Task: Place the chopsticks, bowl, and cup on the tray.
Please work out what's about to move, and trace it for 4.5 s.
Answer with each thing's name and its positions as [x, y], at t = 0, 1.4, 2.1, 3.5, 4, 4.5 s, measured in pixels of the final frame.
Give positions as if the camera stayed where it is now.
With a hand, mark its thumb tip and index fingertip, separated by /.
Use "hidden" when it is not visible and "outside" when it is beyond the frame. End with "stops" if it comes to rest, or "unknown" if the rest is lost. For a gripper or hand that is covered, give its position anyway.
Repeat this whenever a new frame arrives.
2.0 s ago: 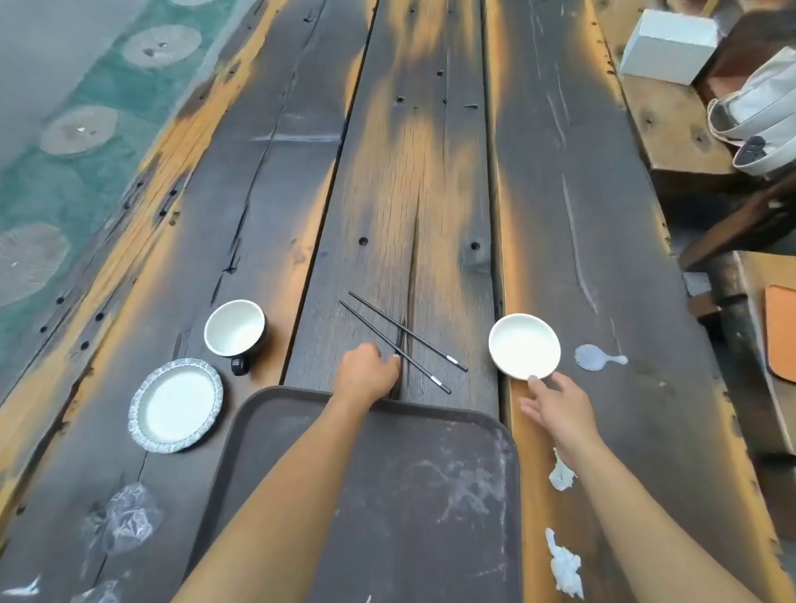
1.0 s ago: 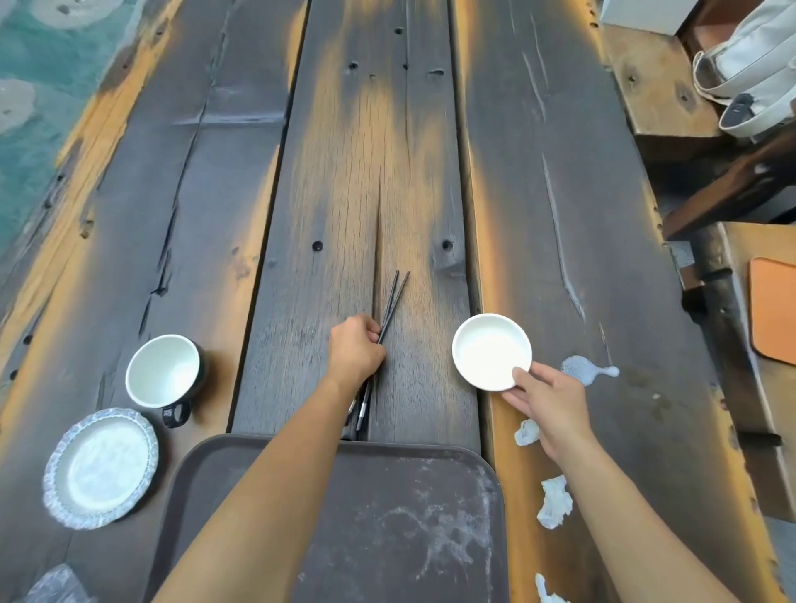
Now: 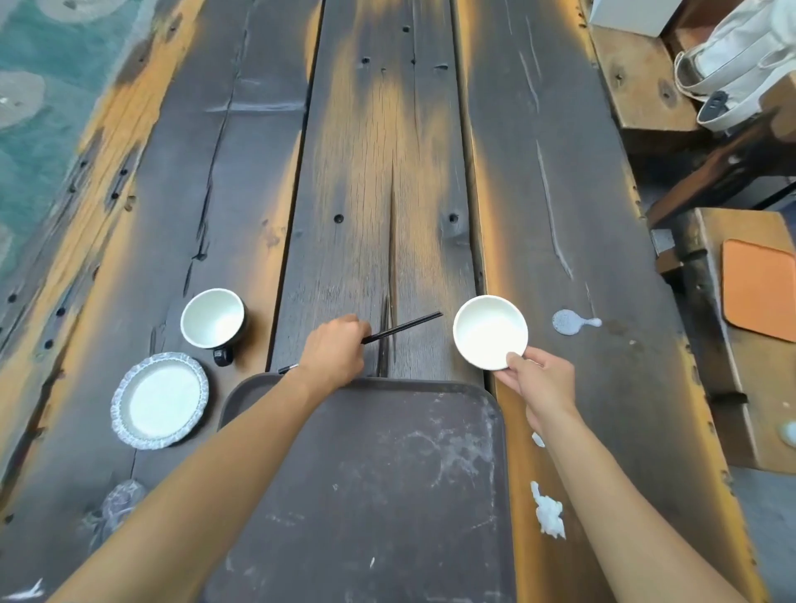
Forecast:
pair of black chopsticks: [363, 341] [358, 410] [359, 395] stops
white bowl: [490, 332] [467, 416] [462, 412] stops
left hand: [349, 344]/[360, 341] [350, 412]/[362, 406] [341, 405]/[356, 403] [115, 427]/[91, 423] [125, 425]/[129, 420] [130, 433]/[135, 425]
right hand: [508, 360]/[513, 347] [488, 442]/[492, 427] [481, 433]/[491, 420] [229, 372]/[249, 360] [208, 347]/[205, 357] [219, 358]/[219, 364]

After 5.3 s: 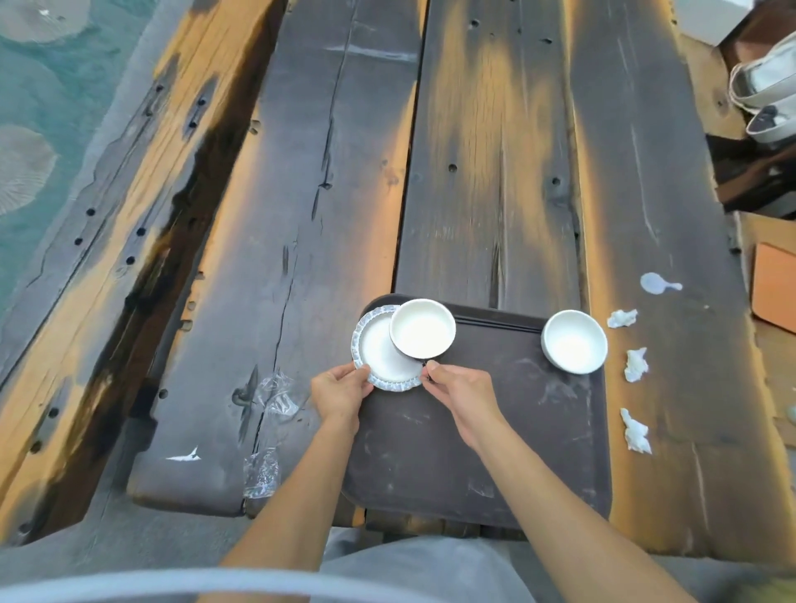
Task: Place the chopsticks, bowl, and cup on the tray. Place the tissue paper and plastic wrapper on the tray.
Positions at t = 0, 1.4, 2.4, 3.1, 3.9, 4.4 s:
black cup with white inside: [423, 329] [402, 334] stops
saucer with patterned rim: [388, 349] [403, 349] stops
crumpled white tissue: [622, 318] [622, 318] [622, 318] [622, 318] [616, 317] [611, 375]
crumpled white tissue: [636, 364] [636, 364] [636, 364] [636, 364] [626, 306] [623, 377]
crumpled white tissue: [636, 431] [636, 431] [636, 431] [627, 428] [622, 305] [619, 376]
left hand: [369, 369]/[362, 368] [378, 380]/[373, 375] [396, 402]/[395, 401] [517, 433]/[508, 384] [512, 434]/[508, 384] [513, 439]/[510, 385]
right hand: [428, 370]/[423, 372] [392, 368]/[388, 383] [411, 378]/[403, 388] [642, 441]/[633, 417] [643, 320]/[628, 302] [623, 382]/[616, 362]

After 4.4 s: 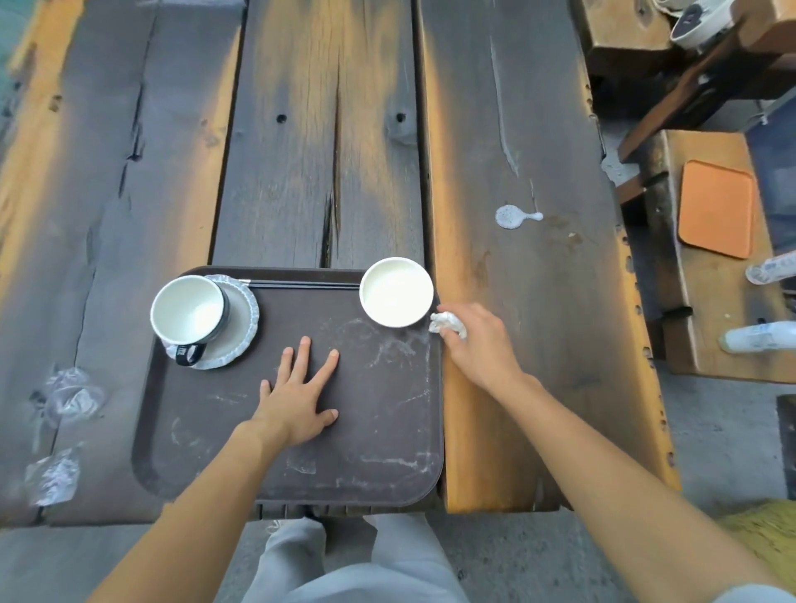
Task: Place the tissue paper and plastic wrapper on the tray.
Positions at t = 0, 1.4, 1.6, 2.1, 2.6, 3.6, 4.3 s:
crumpled white tissue: [445, 324] [369, 345] [369, 345] [369, 345] [369, 345] [369, 345] [358, 354]
crumpled white tissue: [449, 324] [399, 370] stops
crumpled white tissue: [449, 324] [399, 370] stops
clear plastic wrapper: [72, 395] [72, 395] [72, 395] [69, 402] [87, 426] [209, 435] [202, 418]
clear plastic wrapper: [53, 477] [53, 477] [53, 477] [47, 480] [60, 464] [168, 429] [166, 427]
left hand: [336, 409]/[334, 350] [57, 468]/[51, 444] [43, 482]/[18, 455] [31, 491]/[25, 484] [52, 468]/[44, 473] [157, 422]/[155, 410] [285, 389]/[294, 381]
right hand: [447, 330]/[441, 309] [151, 415]/[156, 399] [78, 397]/[103, 378] [72, 399]/[94, 392] [102, 422]/[106, 425] [223, 415]/[251, 425] [361, 358]/[368, 356]

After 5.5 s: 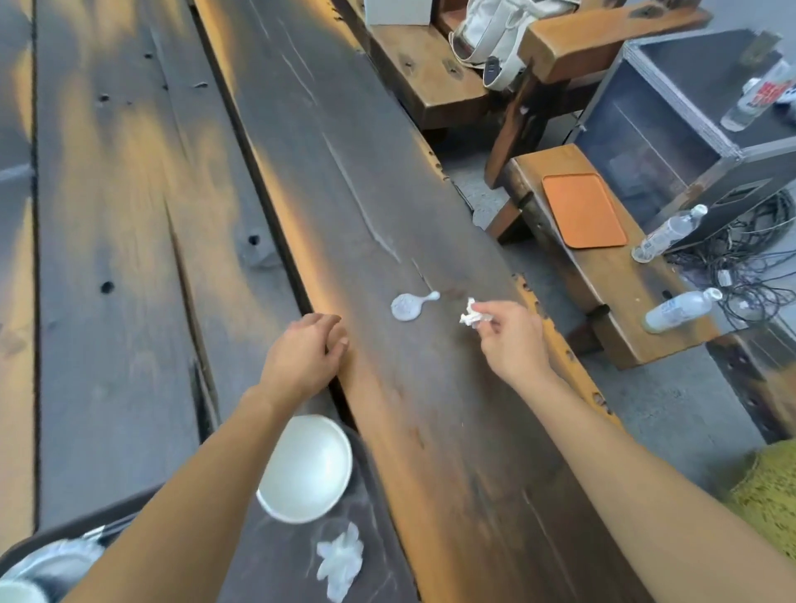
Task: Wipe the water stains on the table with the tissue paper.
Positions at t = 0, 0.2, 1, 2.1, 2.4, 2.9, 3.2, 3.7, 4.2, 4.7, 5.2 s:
crumpled white tissue: [473, 315] [484, 295] [400, 346] [395, 310] [434, 255] [398, 334] [445, 221] [452, 216] [399, 312] [383, 309] [383, 342]
left hand: [345, 338]/[338, 319] [356, 322]/[349, 289] [352, 318]/[345, 286] [344, 316]/[344, 285] [344, 317]/[344, 287] [344, 315]/[343, 285] [344, 317]/[344, 287] [343, 317]/[343, 288] [344, 317]/[344, 287] [341, 317]/[344, 287] [319, 329]/[327, 302]
right hand: [484, 324]/[474, 310] [492, 306]/[487, 293] [426, 356]/[404, 347] [416, 308]/[396, 307] [437, 264]/[432, 250] [407, 330]/[394, 330] [451, 230]/[445, 216] [462, 215]/[456, 208] [413, 307]/[398, 307] [394, 300]/[379, 302] [396, 331]/[381, 336]

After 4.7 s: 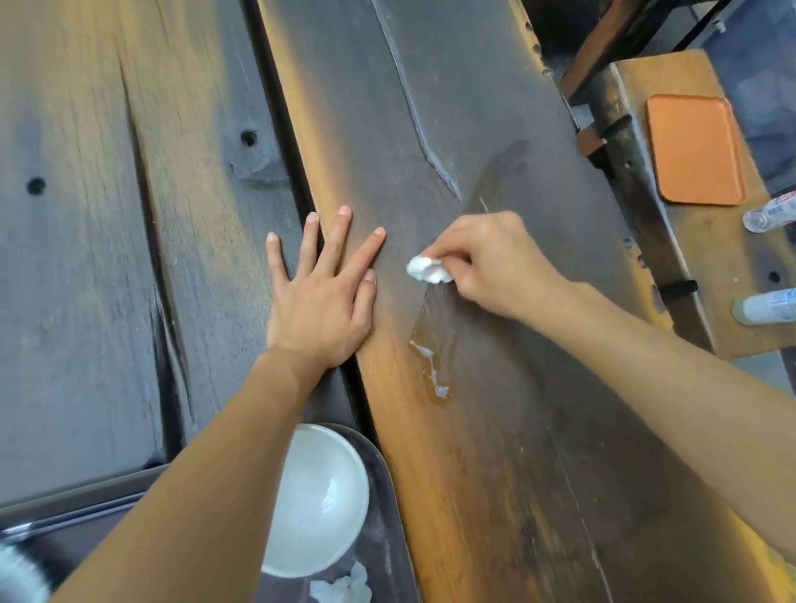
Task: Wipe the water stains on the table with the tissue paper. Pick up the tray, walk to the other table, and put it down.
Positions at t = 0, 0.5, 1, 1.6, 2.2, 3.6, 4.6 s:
pair of black chopsticks: [87, 513] [87, 513] [87, 513] [87, 513] [87, 513] outside hidden
white bowl: [308, 500] [308, 500] [308, 500] [308, 500] [308, 500] outside hidden
saucer with patterned rim: [15, 578] [15, 578] [15, 578] [15, 578] [15, 578] outside hidden
dark brown tray: [230, 547] [230, 547] [230, 547] [230, 547] [230, 547] outside hidden
crumpled white tissue: [429, 269] [424, 317] [455, 598] outside [359, 598] outside hidden
crumpled white tissue: [341, 588] [341, 588] [341, 588] [341, 588] [341, 588] outside hidden
crumpled white tissue: [341, 588] [341, 588] [341, 588] [341, 588] [341, 588] outside hidden
left hand: [368, 274]/[376, 229] [336, 288]/[350, 248] [122, 570]/[136, 491] outside outside outside unknown
right hand: [449, 260]/[426, 258] [447, 307]/[423, 310] [479, 590]/[458, 585] outside outside/[419, 589] outside unknown

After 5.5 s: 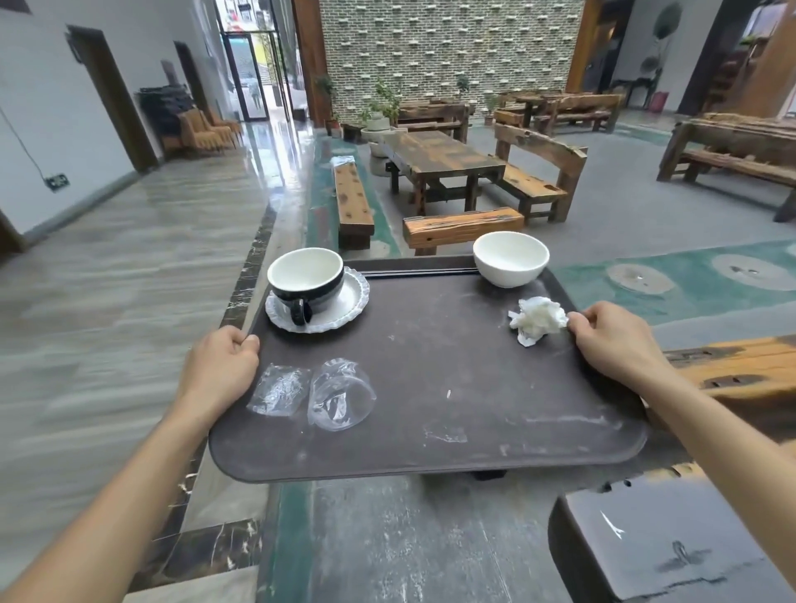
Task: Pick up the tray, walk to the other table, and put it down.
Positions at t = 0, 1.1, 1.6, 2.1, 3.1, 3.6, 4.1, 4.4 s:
pair of black chopsticks: [417, 274] [376, 191] [343, 169] [338, 162] [345, 141] [344, 132] [357, 125] [363, 122]
white bowl: [511, 259] [421, 168] [375, 150] [364, 143] [364, 126] [360, 119] [371, 113] [377, 110]
black cup with white inside: [306, 276] [308, 205] [291, 181] [295, 174] [312, 150] [316, 141] [330, 134] [337, 130]
saucer with patterned rim: [320, 302] [318, 219] [299, 193] [302, 183] [317, 157] [319, 147] [333, 140] [340, 136]
dark brown tray: [425, 364] [387, 235] [350, 206] [343, 191] [347, 162] [344, 150] [357, 141] [364, 137]
crumpled white tissue: [542, 316] [436, 189] [383, 166] [370, 156] [367, 135] [361, 127] [373, 119] [379, 116]
crumpled white tissue: [534, 322] [432, 192] [379, 168] [366, 157] [365, 136] [358, 127] [371, 120] [377, 116]
crumpled white tissue: [534, 322] [432, 192] [379, 168] [366, 157] [365, 136] [358, 127] [371, 120] [377, 116]
clear plastic wrapper: [340, 394] [340, 266] [313, 231] [312, 212] [324, 178] [324, 164] [339, 155] [346, 150]
clear plastic wrapper: [279, 390] [299, 273] [280, 237] [286, 219] [304, 184] [307, 169] [323, 160] [331, 155]
left hand: [252, 335]/[253, 348] [286, 229]/[287, 238] [267, 198]/[267, 205] [275, 185]/[276, 191] [297, 156]/[297, 161] [300, 144]/[301, 149] [318, 137]/[318, 141] [326, 133]/[326, 137]
right hand: [573, 314]/[584, 340] [466, 205]/[474, 221] [417, 183]/[420, 194] [401, 171]/[404, 181] [390, 149]/[392, 157] [384, 140]/[384, 146] [392, 130]/[394, 136] [396, 126]/[397, 131]

